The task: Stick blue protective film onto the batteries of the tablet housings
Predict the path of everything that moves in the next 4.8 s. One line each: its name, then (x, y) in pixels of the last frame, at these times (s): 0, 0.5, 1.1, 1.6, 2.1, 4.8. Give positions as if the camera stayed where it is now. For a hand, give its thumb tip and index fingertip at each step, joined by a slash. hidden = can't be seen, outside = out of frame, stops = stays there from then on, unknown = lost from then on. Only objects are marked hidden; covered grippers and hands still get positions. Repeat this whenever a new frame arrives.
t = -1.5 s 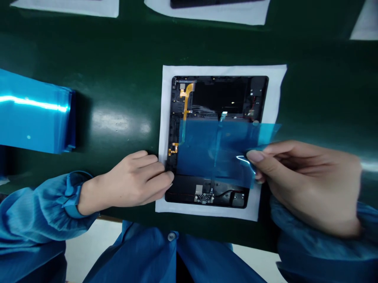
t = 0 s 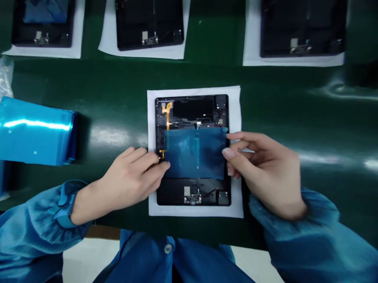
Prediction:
black tablet housing on white paper: (193, 150) (193, 150) (193, 150) (193, 150) (189, 153) (214, 7)
black tablet housing on white paper: (150, 20) (150, 20) (150, 20) (150, 20) (150, 20) (90, 90)
black tablet housing on white paper: (303, 25) (303, 25) (303, 25) (303, 25) (303, 25) (252, 111)
blue protective film sheet: (196, 153) (198, 159) (188, 157) (191, 156) (190, 156) (214, 8)
left hand: (161, 169)/(166, 165) (182, 155)/(191, 130) (166, 182)/(166, 121) unknown
right hand: (220, 151)/(226, 140) (216, 160)/(205, 148) (179, 174)/(174, 146) (212, 170)/(205, 145) (219, 152)/(215, 128) (288, 107)/(277, 123)

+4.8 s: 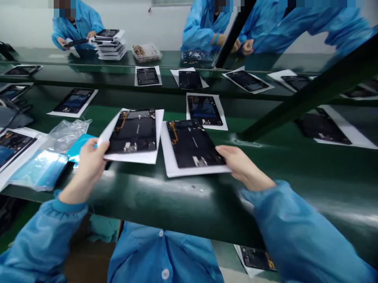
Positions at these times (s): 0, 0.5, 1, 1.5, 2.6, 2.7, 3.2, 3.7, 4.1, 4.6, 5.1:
black tablet housing on white paper: (133, 132) (161, 164) stops
black tablet housing on white paper: (194, 144) (236, 170) stops
blue protective film sheet: hidden hidden hidden (91, 153) (59, 247) (65, 247) (90, 251) (123, 223) (170, 159) (170, 165) (172, 168)
left hand: (109, 140)/(105, 143) (144, 181)/(139, 184) (107, 156)/(97, 156) (90, 156)/(86, 161) (57, 257)/(49, 268) (60, 260)/(52, 271) (82, 256)/(84, 246) (106, 220)/(115, 224) (138, 171)/(140, 169) (143, 175)/(145, 176) (144, 175)/(145, 175)
right hand: (212, 146)/(212, 153) (266, 177)/(261, 187) unknown

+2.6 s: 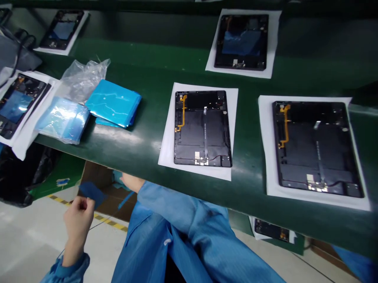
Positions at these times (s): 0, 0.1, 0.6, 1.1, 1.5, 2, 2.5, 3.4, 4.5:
blue protective film sheet: (92, 193) (97, 194) (121, 203) (157, 188) (215, 121) (210, 129) (211, 133) (209, 134) (205, 131)
left hand: (92, 200)/(88, 207) (95, 203)/(91, 209) (114, 205)/(115, 199) (137, 183)/(148, 188) (171, 132)/(172, 130) (174, 138)/(176, 140) stops

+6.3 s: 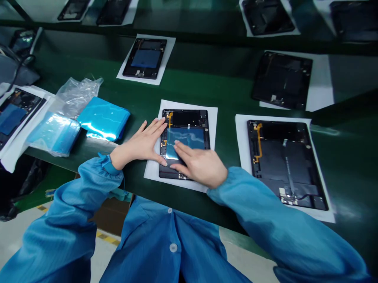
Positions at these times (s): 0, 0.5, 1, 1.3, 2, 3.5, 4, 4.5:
black tablet housing on white paper: (184, 145) (184, 145) (183, 144) (182, 146) (186, 68) (131, 67) stops
black tablet housing on white paper: (283, 80) (283, 80) (283, 80) (283, 80) (283, 80) hidden (190, 125) (187, 152)
blue protective film sheet: (185, 144) (186, 144) (185, 143) (184, 144) (186, 64) (132, 66) stops
left hand: (168, 165)/(167, 123) (165, 164)/(165, 122) (180, 106)/(179, 106) (176, 106)/(175, 107) (166, 97)/(164, 86) (174, 114)/(173, 106) (169, 130)/(170, 127) (158, 127)/(166, 140)
right hand: (172, 161)/(173, 144) (192, 169)/(193, 155) (206, 153)/(204, 139) (203, 153)/(210, 134) (208, 75)/(204, 90) unknown

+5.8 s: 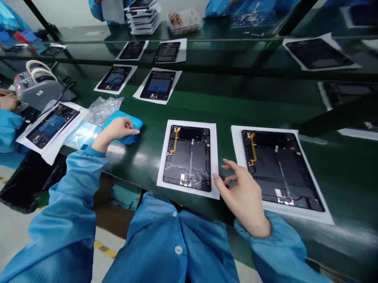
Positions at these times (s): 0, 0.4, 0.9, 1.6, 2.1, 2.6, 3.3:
blue protective film sheet: hidden (124, 127) (122, 128) (93, 198) (105, 192) (119, 201) (203, 152)
left hand: (138, 132)/(131, 130) (137, 135)/(132, 129) (121, 130)/(118, 133) (84, 202)/(79, 209) (109, 215)/(106, 221) (102, 219)/(113, 200) (168, 172)/(159, 176)
right hand: (215, 173)/(221, 160) (190, 174)/(192, 164) (143, 169)/(146, 155) unknown

